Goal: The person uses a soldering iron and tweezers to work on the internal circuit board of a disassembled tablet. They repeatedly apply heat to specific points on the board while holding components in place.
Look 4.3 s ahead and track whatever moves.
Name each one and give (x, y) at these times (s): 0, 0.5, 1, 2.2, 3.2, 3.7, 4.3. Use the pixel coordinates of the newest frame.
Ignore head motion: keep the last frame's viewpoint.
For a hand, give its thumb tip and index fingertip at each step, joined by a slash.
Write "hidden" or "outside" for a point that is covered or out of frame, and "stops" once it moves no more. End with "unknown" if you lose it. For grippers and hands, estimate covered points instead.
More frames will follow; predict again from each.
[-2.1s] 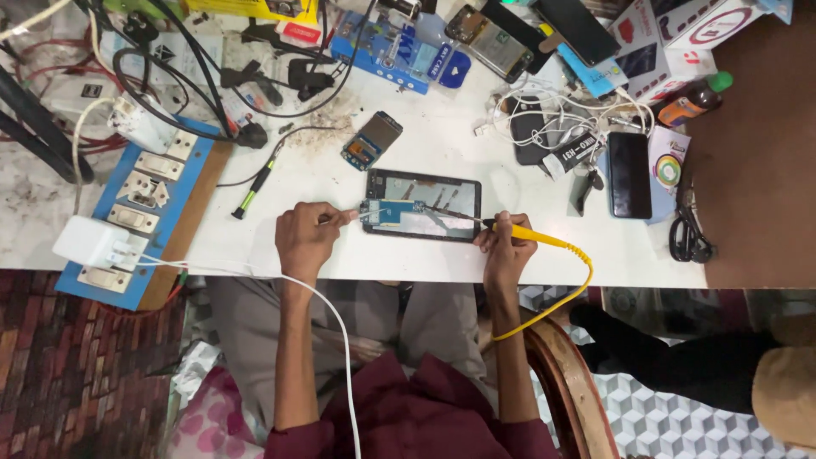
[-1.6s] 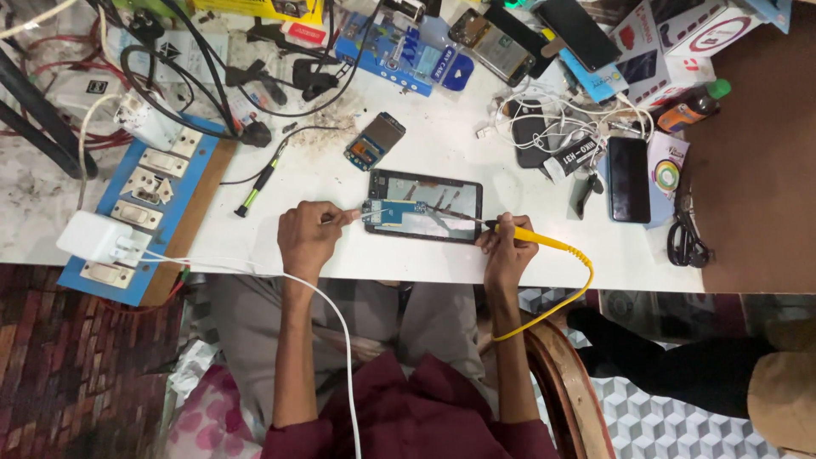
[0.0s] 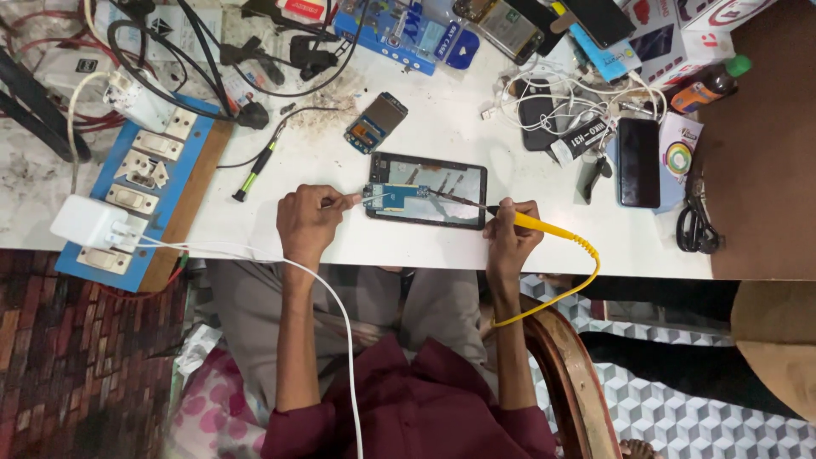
yellow soldering iron: (518, 219) (531, 201) (542, 221) (528, 220) (519, 221) stops
right hand: (509, 203)/(505, 216) (520, 197)/(522, 183) (522, 199)/(537, 196) (534, 200)/(517, 210) (525, 200)/(511, 212) (517, 200)/(506, 217) (513, 199)/(507, 218)

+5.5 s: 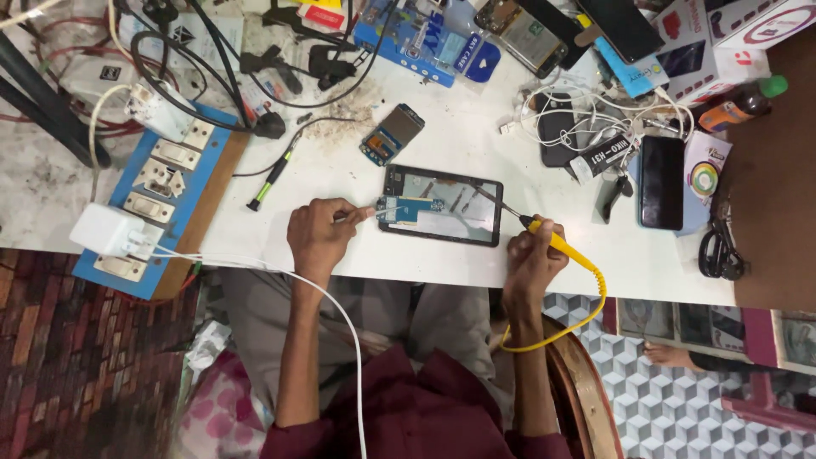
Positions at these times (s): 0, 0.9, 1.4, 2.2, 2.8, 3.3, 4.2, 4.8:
yellow soldering iron: (544, 233) (533, 240) (532, 244) (541, 243) (534, 242) stops
right hand: (549, 222)/(536, 224) (530, 222)/(520, 234) (527, 221)/(528, 241) (543, 225)/(533, 239) (535, 223)/(528, 238) stops

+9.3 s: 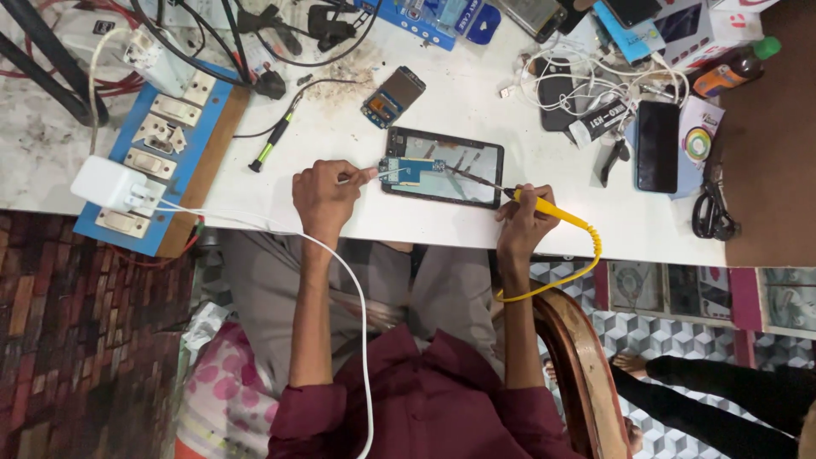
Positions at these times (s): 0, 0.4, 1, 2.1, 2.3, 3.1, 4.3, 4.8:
yellow soldering iron: (534, 201) (532, 201) (532, 199) (531, 202) (529, 204) (518, 165) (487, 139) (499, 111)
metal tweezers: (374, 175) (373, 175) (374, 172) (371, 175) (371, 177) (367, 175) (362, 143) (351, 160)
left hand: (375, 170)/(359, 182) (376, 171)/(360, 181) (378, 169)/(360, 185) (374, 172)/(358, 185) (372, 172)/(358, 182) (362, 175)/(358, 180) (374, 155)/(363, 138) (511, 121)/(498, 111)
right hand: (529, 185)/(521, 198) (528, 185)/(520, 198) (526, 184)/(518, 197) (526, 186)/(517, 197) (526, 186)/(519, 197) (497, 150)/(503, 171) (457, 128)/(477, 149) (473, 142)/(491, 144)

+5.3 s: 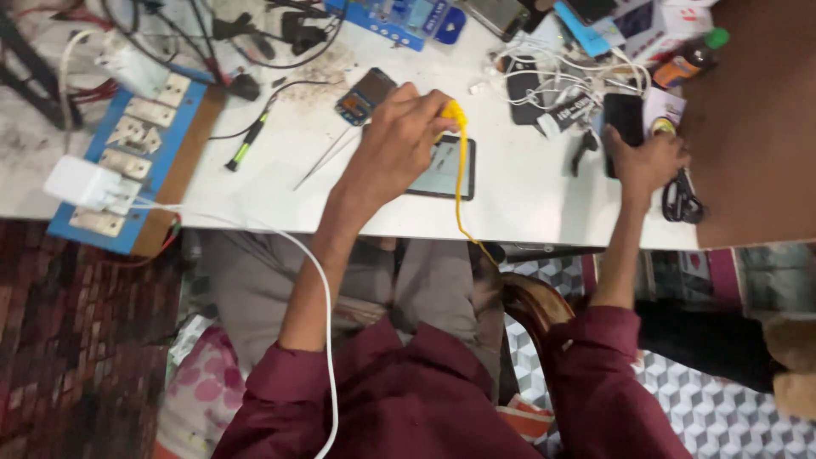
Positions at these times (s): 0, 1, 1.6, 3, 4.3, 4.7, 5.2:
yellow soldering iron: (445, 113) (443, 119) (449, 112) (460, 137) (511, 152) (509, 156) (513, 169)
blue circuit board: hidden hidden hidden hidden (392, 159) (397, 175) (385, 177)
black-framed tablet: (431, 168) (431, 168) (431, 168) (431, 168) (431, 168) (422, 168) (412, 172)
left hand: (449, 121)/(444, 112) (449, 123)/(442, 115) (456, 118)/(446, 109) (465, 145)/(459, 137) (380, 181)/(368, 152) (394, 194)/(385, 169) (310, 187)/(300, 171)
right hand: (606, 129)/(657, 132) (607, 142)/(652, 152) (601, 147)/(654, 141) (414, 214)/(448, 168) (516, 153)/(509, 130) (511, 154)/(504, 138) (521, 165)/(505, 161)

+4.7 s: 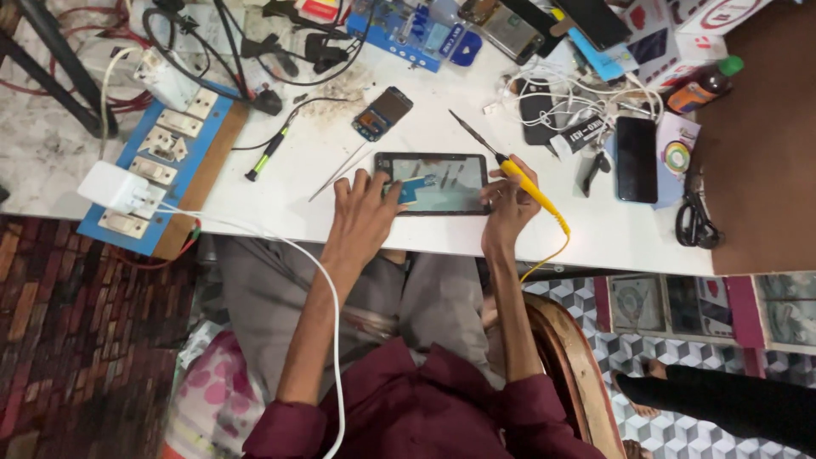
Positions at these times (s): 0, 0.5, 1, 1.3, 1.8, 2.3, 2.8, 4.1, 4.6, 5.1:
yellow soldering iron: (515, 173) (519, 186) (516, 194) (515, 194) (512, 198) stops
metal tweezers: (339, 172) (343, 163) (331, 209) (332, 215) (334, 212) (339, 203) (340, 205) (359, 203) (350, 188) (353, 184)
left hand: (403, 208)/(395, 184) (324, 200)/(316, 184) (300, 226)/(313, 225) (306, 228)/(317, 230) (324, 221)/(328, 227) (327, 211)/(333, 220) (325, 215)/(332, 221) (357, 206)/(350, 216) (345, 185)/(341, 190) (356, 184)/(340, 191)
right hand: (517, 171)/(510, 156) (526, 183)/(511, 179) (528, 189)/(506, 185) (529, 190)/(508, 186) (518, 184)/(502, 191) (514, 184)/(498, 192) (517, 187)/(506, 199) stops

